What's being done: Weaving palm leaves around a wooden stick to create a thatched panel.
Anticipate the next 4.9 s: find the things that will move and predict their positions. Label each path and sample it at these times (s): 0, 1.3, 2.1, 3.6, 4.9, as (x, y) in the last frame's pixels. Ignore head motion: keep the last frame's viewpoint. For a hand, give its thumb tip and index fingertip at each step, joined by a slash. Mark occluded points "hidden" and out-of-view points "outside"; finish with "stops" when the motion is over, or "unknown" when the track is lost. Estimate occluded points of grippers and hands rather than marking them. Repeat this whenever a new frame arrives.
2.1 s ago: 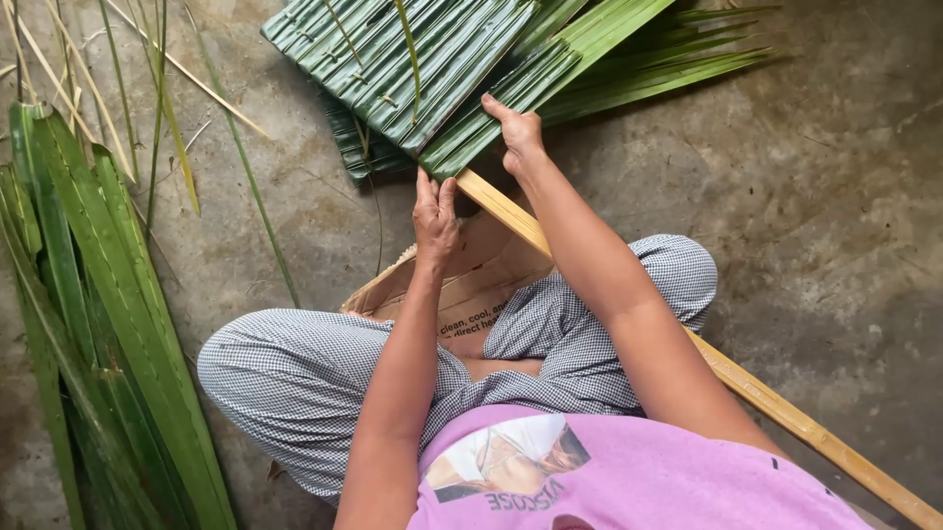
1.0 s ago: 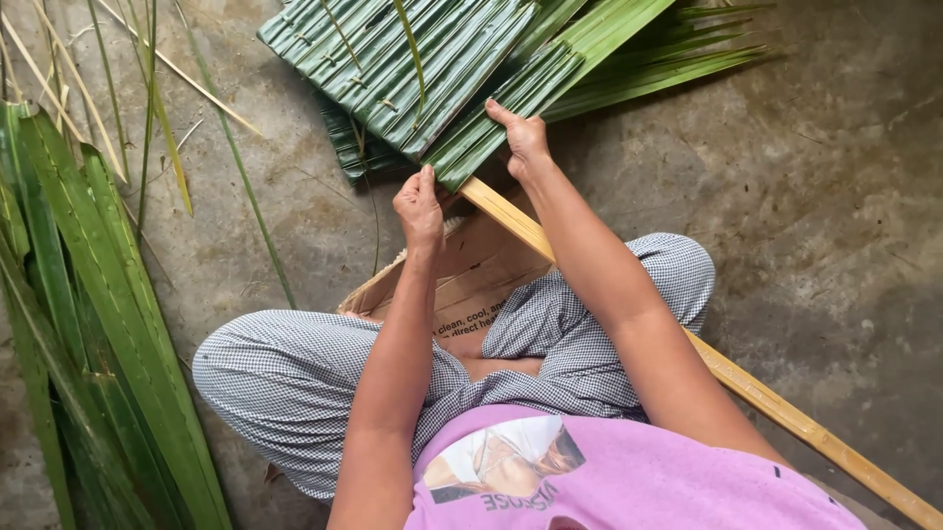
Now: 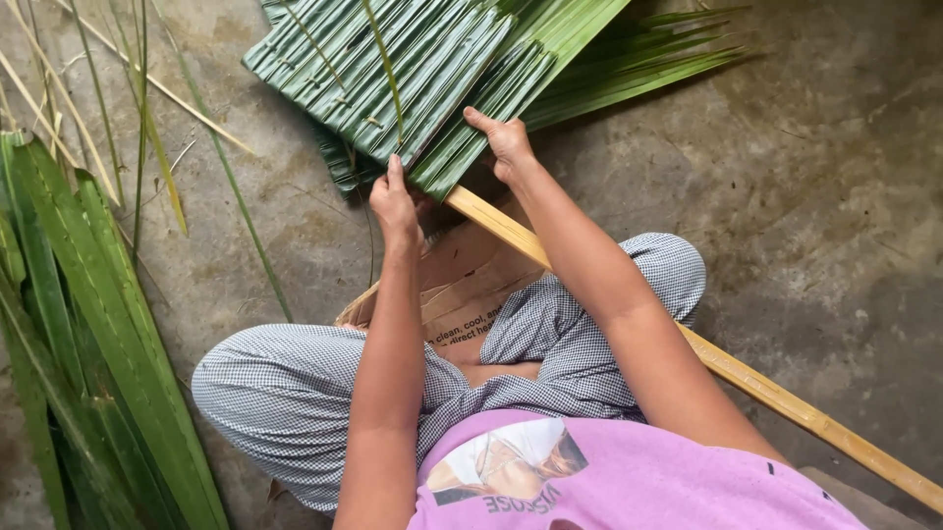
left hand: (395, 155)/(405, 170) (425, 151)/(422, 161) (430, 154)/(425, 170) (429, 146)/(426, 172) (358, 115)/(352, 108)
right hand: (467, 107)/(479, 112) (474, 107)/(488, 112) (469, 103)/(488, 112) (464, 116)/(480, 130) (437, 132)/(459, 139)

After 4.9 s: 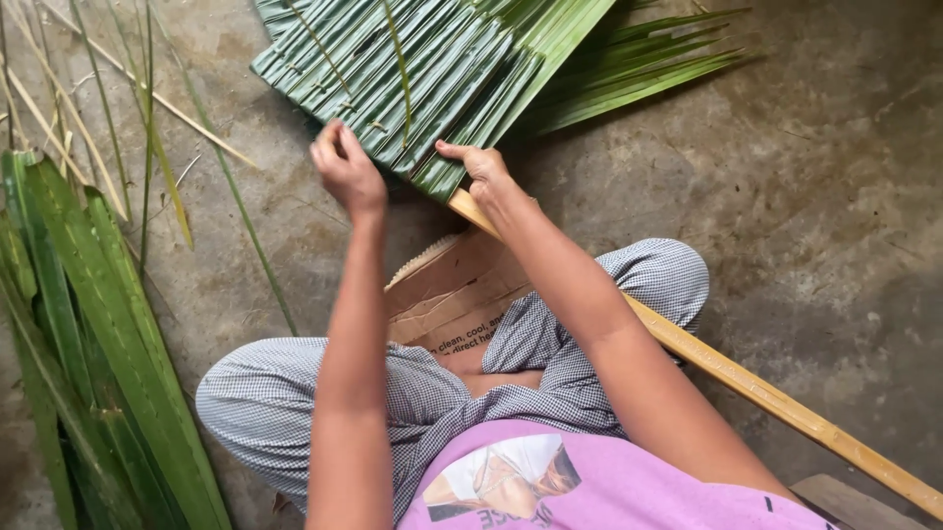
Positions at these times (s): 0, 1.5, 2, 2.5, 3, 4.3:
long wooden stick: (685, 344) (682, 352) (683, 352) (685, 355) (685, 351) (703, 364)
thin stitching strip: (401, 66) (294, 128) (290, 110) (316, 118) (359, 83) (380, 85)
left hand: (347, 128)/(342, 122) (395, 155)/(392, 156) (399, 157)/(396, 157) (398, 154)/(395, 156) (409, 153)/(406, 156) (408, 173)/(407, 153)

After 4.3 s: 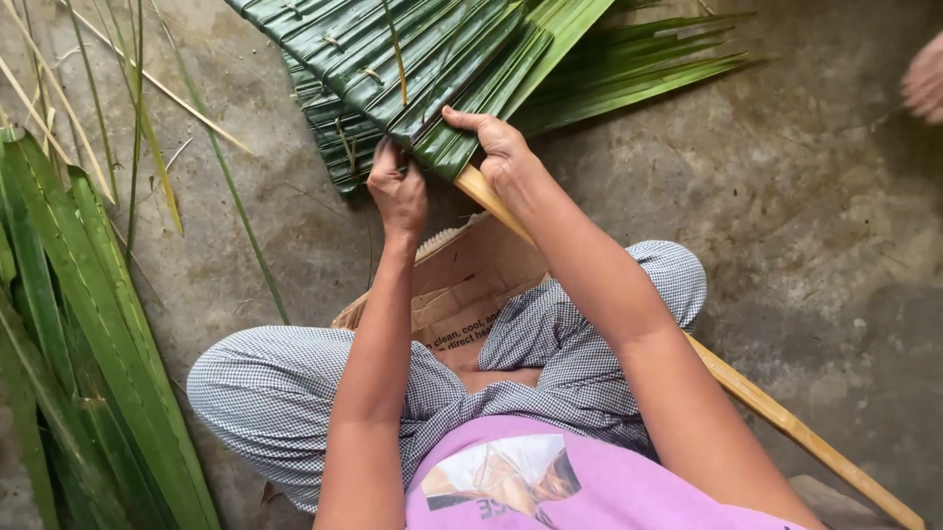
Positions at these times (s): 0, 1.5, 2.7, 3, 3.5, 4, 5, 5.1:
woven palm leaf panel: (413, 62) (420, 61) (421, 65) (417, 62) (419, 57) (461, 55) (425, 51) (428, 52)
long wooden stick: (704, 359) (713, 357) (708, 355) (698, 341) (691, 341) stops
thin stitching strip: (398, 56) (578, 67) (584, 81) (520, 67) (421, 45) (400, 43) (362, 39) (353, 44)
left hand: (417, 154)/(417, 134) (447, 172)/(438, 149) (448, 164)/(456, 164) (418, 171)/(421, 169) (451, 140)/(448, 143) outside (386, 68)/(386, 67) (384, 72)/(377, 78)
right hand: (435, 108)/(451, 114) (455, 112)/(454, 109) (445, 113)/(464, 117) (442, 123)/(463, 126) (444, 125)/(465, 136) (442, 119)/(462, 128) (446, 124)/(451, 130) (447, 124)/(450, 129)

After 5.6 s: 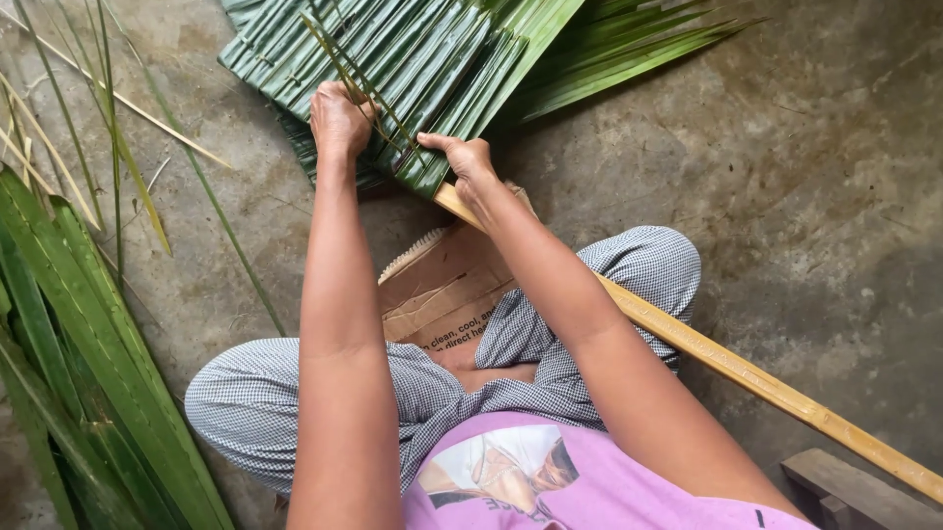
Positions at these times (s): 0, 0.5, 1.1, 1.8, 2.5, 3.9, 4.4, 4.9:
woven palm leaf panel: (398, 71) (391, 70) (391, 78) (393, 78) (387, 78) (387, 90) stops
thin stitching strip: (342, 62) (348, 75) (340, 87) (413, 79) (416, 84) (461, 137) (460, 133) hidden
left hand: (374, 108)/(365, 109) (419, 170)/(414, 159) (434, 148)/(436, 160) (415, 173)/(417, 146) (460, 104)/(455, 145) (479, 178)/(498, 172) (484, 184)/(503, 178) (435, 183)/(459, 156)
right hand: (424, 141)/(428, 146) (419, 133)/(442, 141) (425, 144)/(442, 152) (424, 143)/(450, 150) (425, 162)/(436, 159) (418, 143)/(441, 157) (414, 142)/(442, 155) (448, 124)/(467, 150)

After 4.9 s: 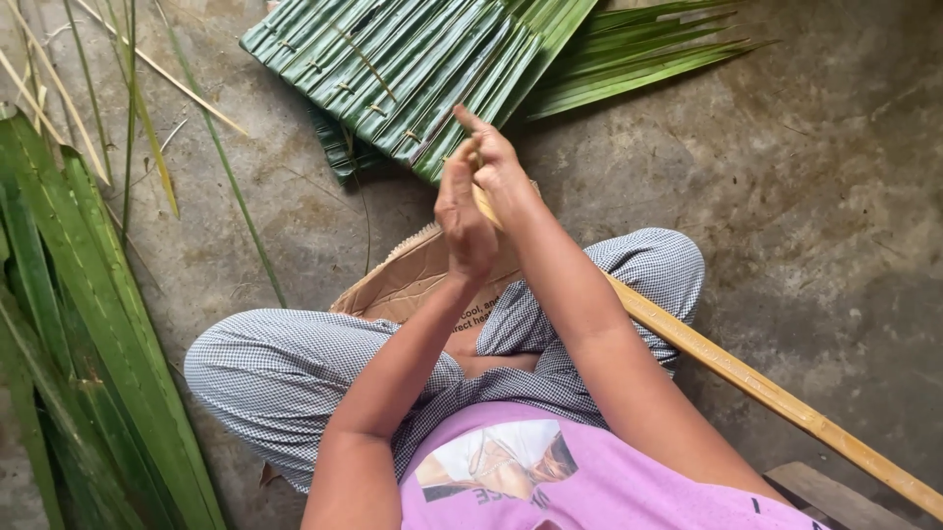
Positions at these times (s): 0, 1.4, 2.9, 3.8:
woven palm leaf panel: (413, 71) (430, 24) stops
long wooden stick: (684, 340) (619, 291) (625, 306) (625, 306)
pair of long green palm leaves: (100, 309) (100, 309) (97, 325) (44, 253)
left hand: (459, 163)/(483, 138) (430, 121)/(434, 125) (160, 326)/(134, 335) (70, 303)/(48, 280)
right hand: (467, 110)/(484, 137) (515, 205)/(499, 195) (400, 282)/(385, 232) (405, 268)/(397, 235)

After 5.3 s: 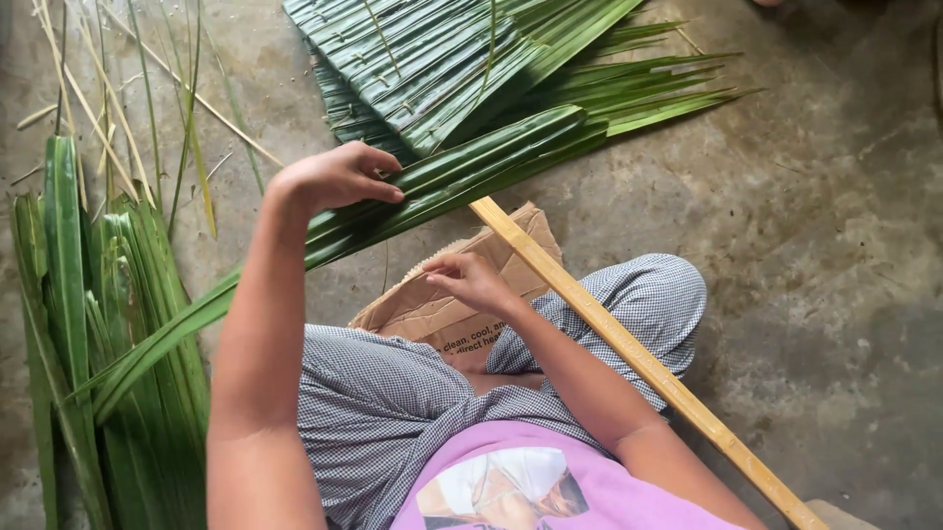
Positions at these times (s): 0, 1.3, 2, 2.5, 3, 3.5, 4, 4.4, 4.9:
pair of long green palm leaves: (361, 221) (374, 255) (371, 251) (370, 236) (369, 249) (370, 251) (339, 262) (364, 245) (405, 238)
left hand: (395, 195)/(401, 184) (411, 216)/(407, 201) (421, 211)/(424, 207) (396, 188)/(402, 163) (406, 211)/(409, 187) (413, 214)/(418, 190) (417, 213)/(422, 187) (446, 195)/(452, 170) (467, 191)/(473, 168)
right hand: (428, 283)/(422, 270) (462, 207)/(447, 214) (460, 200)/(446, 198) (449, 202)/(433, 194) (450, 203)/(437, 208) (450, 204)/(437, 209) (454, 197)/(442, 206) (483, 169)/(471, 189) (490, 168)/(490, 188)

